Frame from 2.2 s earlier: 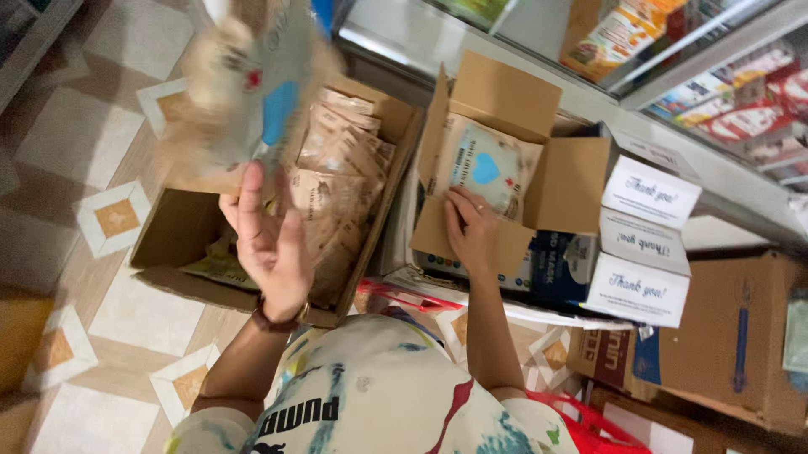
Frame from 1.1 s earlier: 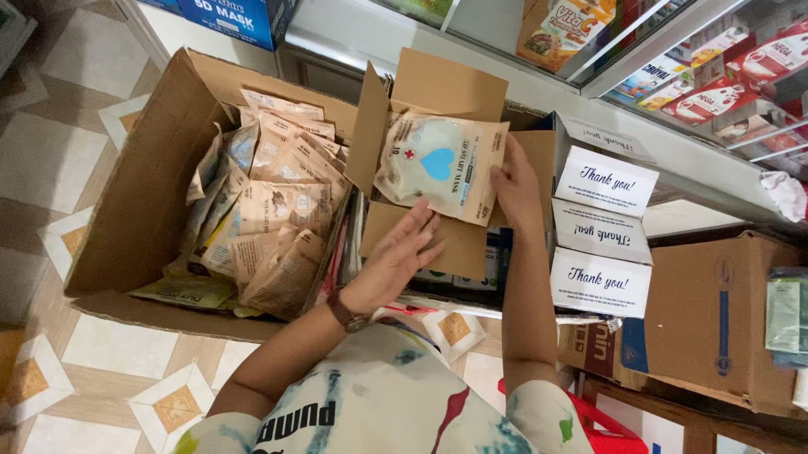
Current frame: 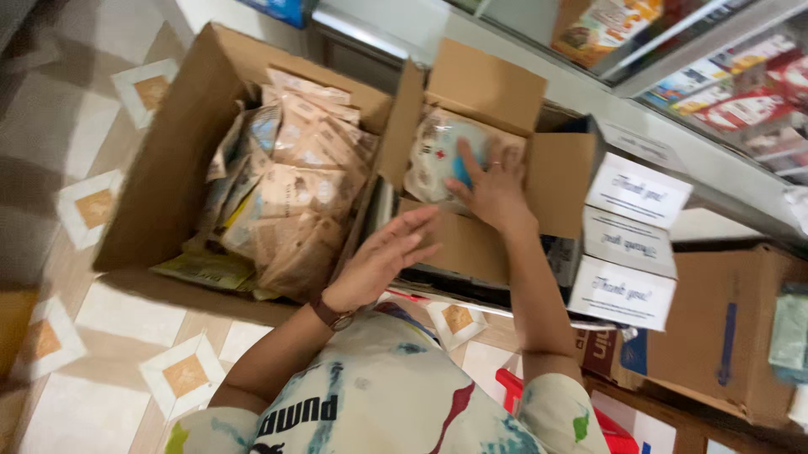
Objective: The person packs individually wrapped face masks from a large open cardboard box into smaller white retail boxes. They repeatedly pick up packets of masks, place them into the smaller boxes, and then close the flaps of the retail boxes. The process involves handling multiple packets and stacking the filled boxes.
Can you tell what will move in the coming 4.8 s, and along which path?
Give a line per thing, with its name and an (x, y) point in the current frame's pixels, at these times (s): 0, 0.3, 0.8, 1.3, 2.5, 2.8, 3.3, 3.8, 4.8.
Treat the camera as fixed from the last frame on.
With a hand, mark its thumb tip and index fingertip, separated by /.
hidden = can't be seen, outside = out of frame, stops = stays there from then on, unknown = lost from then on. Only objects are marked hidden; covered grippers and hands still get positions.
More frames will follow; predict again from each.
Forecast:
mask packet with blue heart: (462, 159) (475, 154) (471, 155) (471, 157) (534, 181) (534, 181) hidden hidden hidden
mask packet with blue heart: (227, 145) (227, 145) (244, 138) (244, 122) (451, 163) (509, 160) (486, 161) stops
left hand: (413, 236)/(431, 212) (387, 233)/(407, 222) (268, 172)/(262, 157) (258, 152)/(245, 139) (399, 220)/(398, 199) (461, 260)/(471, 238) (457, 264)/(466, 249) (456, 263)/(463, 250) (423, 226)/(431, 214)
right hand: (448, 184)/(464, 142) (443, 191)/(446, 148) (441, 192)/(459, 165) (441, 190)/(459, 167) (484, 241)/(512, 200) (566, 180)/(569, 161) (536, 143)/(531, 131) (460, 183)/(441, 148) (507, 174)/(536, 140)

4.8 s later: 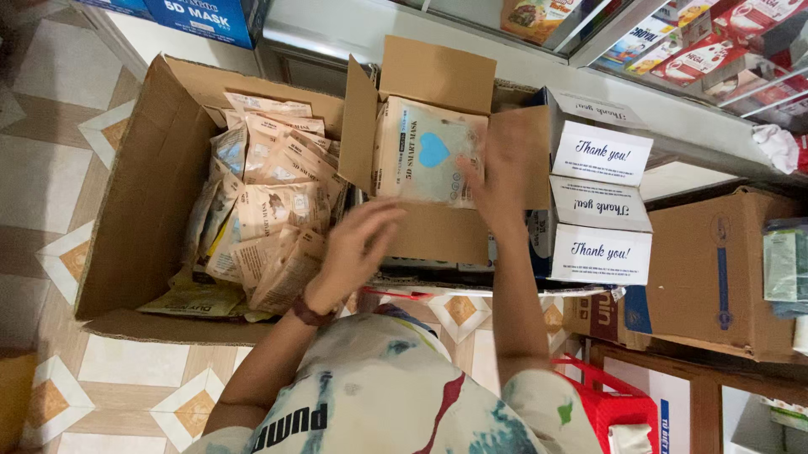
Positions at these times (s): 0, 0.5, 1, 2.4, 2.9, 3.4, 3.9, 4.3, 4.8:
blue and white 5D mask box: (433, 151) (442, 152) (433, 152) (416, 162) (411, 152) (568, 76) (606, 103) (598, 104) (605, 107)
left hand: (388, 227)/(394, 214) (368, 185)/(387, 163) (391, 194)/(400, 172) (375, 89)/(394, 93) (397, 141)/(398, 114) (566, 59)/(577, 0) (649, 106)/(653, 49) (647, 91)/(647, 38) (638, 83)/(636, 32)
right hand: (460, 162)/(481, 125) (574, 207)/(572, 175) (470, 198)/(471, 174) (479, 185)/(481, 161) (481, 174)/(492, 152) (719, 106)/(753, 69) (743, 119)/(730, 99) (749, 124)/(717, 107) (767, 136)/(728, 114)

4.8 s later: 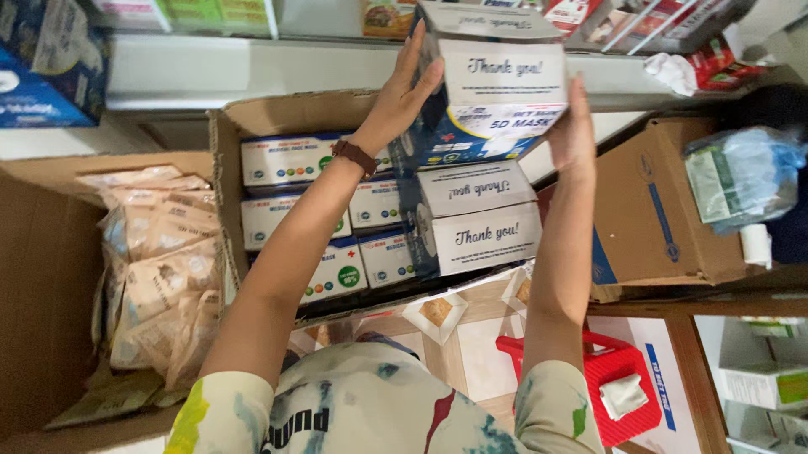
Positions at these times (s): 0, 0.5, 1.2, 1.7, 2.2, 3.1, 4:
blue and white 5D mask box: (487, 82) (529, 75) stops
blue and white 5D mask box: hidden hidden outside outside outside (228, 196) (259, 234)
left hand: (435, 74)/(420, 24) (325, 109)/(329, 88) outside outside outside (140, 201)/(204, 172) (232, 268)/(200, 240)
right hand: (581, 83)/(552, 69) (553, 99)/(574, 76) outside outside outside (307, 238)/(348, 180) (332, 258)/(353, 224)

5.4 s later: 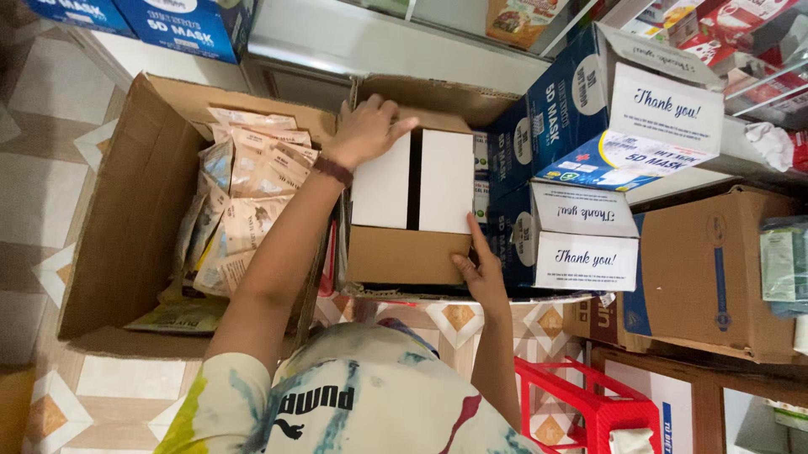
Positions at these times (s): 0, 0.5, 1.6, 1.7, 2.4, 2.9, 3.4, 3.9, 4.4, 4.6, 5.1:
blue and white 5D mask box: (412, 180) (417, 174) (414, 177) (417, 170) (433, 156) (433, 156) (433, 156) (433, 156) (433, 156) (433, 156) (412, 184)
beige mask packet: (268, 283) (268, 283) (268, 283) (268, 283) (268, 283) (296, 276) (278, 272) (193, 220) (377, 176) (409, 169) (457, 153)
left hand: (414, 121)/(395, 117) (418, 183)/(407, 174) (394, 261)/(385, 217) (393, 257)/(380, 219) (231, 210)/(220, 199) (294, 266)/(288, 260) (274, 262)/(270, 251) (168, 240)/(152, 224) (360, 244)/(373, 236) (395, 237)/(407, 225) (381, 244)/(368, 220)
right hand: (451, 257)/(470, 216) (415, 247)/(422, 220) (471, 228)/(487, 211) (470, 233)/(493, 211) (431, 240)/(455, 199) (378, 247)/(382, 209) (369, 245)/(370, 210) (360, 244)/(358, 212) (463, 213)/(447, 194) (444, 201)/(445, 187) (480, 158)/(477, 148)

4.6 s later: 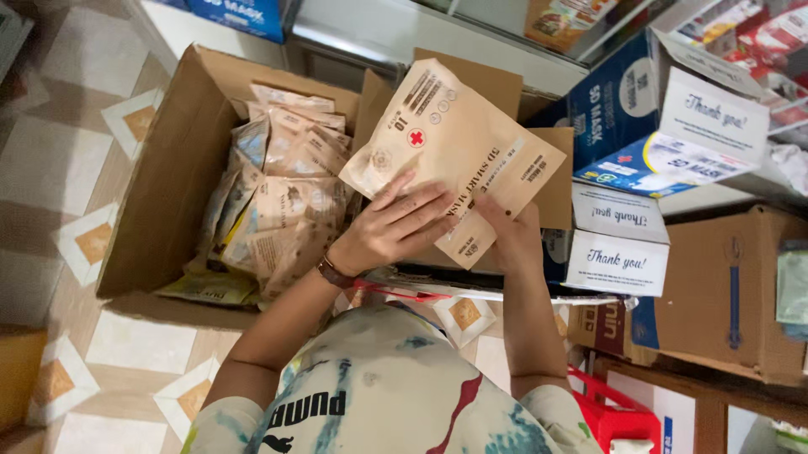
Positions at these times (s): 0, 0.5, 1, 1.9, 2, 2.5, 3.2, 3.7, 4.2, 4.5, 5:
blue and white 5D mask box: (473, 139) (445, 180) (454, 174) (458, 167) (459, 169) (456, 169) (457, 169) (459, 176) stops
beige mask packet: (454, 161) (496, 151) (440, 176) (432, 187) stops
beige mask packet: hidden hidden hidden hidden hidden (311, 253) (263, 208) (240, 161) (422, 130) (438, 172) (468, 154)
left hand: (437, 227)/(452, 216) (415, 235)/(404, 210) (412, 235)/(403, 214) (389, 213)/(390, 193) (344, 190)/(348, 173) (306, 247)/(288, 236) (244, 217)/(234, 213) (203, 204)/(200, 184) (376, 174)/(381, 159) (382, 156)/(388, 152) (373, 152)/(383, 128)
right hand: (482, 198)/(482, 184) (519, 159)/(516, 149) (458, 179)/(461, 153) (415, 231)/(425, 195) (406, 237)/(417, 202) (402, 233)/(413, 212) (408, 222)/(418, 195) (412, 222)/(411, 203) (479, 179)/(480, 146) (536, 169)/(566, 127) (516, 181)/(520, 158)

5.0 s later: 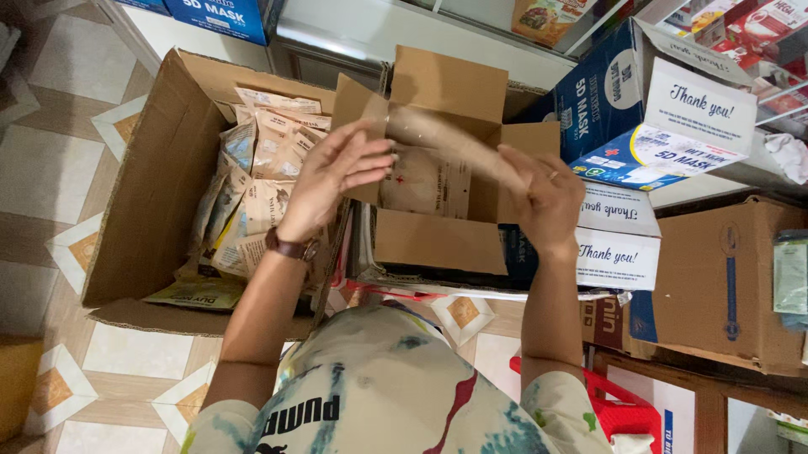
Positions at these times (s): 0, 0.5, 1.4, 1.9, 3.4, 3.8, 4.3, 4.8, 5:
beige mask packet: (454, 145) (427, 159) (421, 177) (398, 179) stops
beige mask packet: hidden hidden hidden hidden (254, 218) (302, 208) (420, 214) (463, 174) (491, 154)
left hand: (360, 146)/(370, 122) (357, 168)/(360, 142) (358, 172)/(365, 153) (275, 153)/(280, 139) (219, 212)/(206, 202) (265, 231)/(261, 240) (371, 231)/(357, 202) (434, 216)/(450, 204) (380, 180)/(387, 159)
right hand: (503, 170)/(506, 148) (468, 191)/(462, 166) (427, 201)/(435, 205) (409, 244)/(409, 202) (388, 229)/(388, 209) (395, 240)/(395, 233) (477, 213)/(484, 189) (501, 183)/(502, 167) (521, 161)/(523, 142)

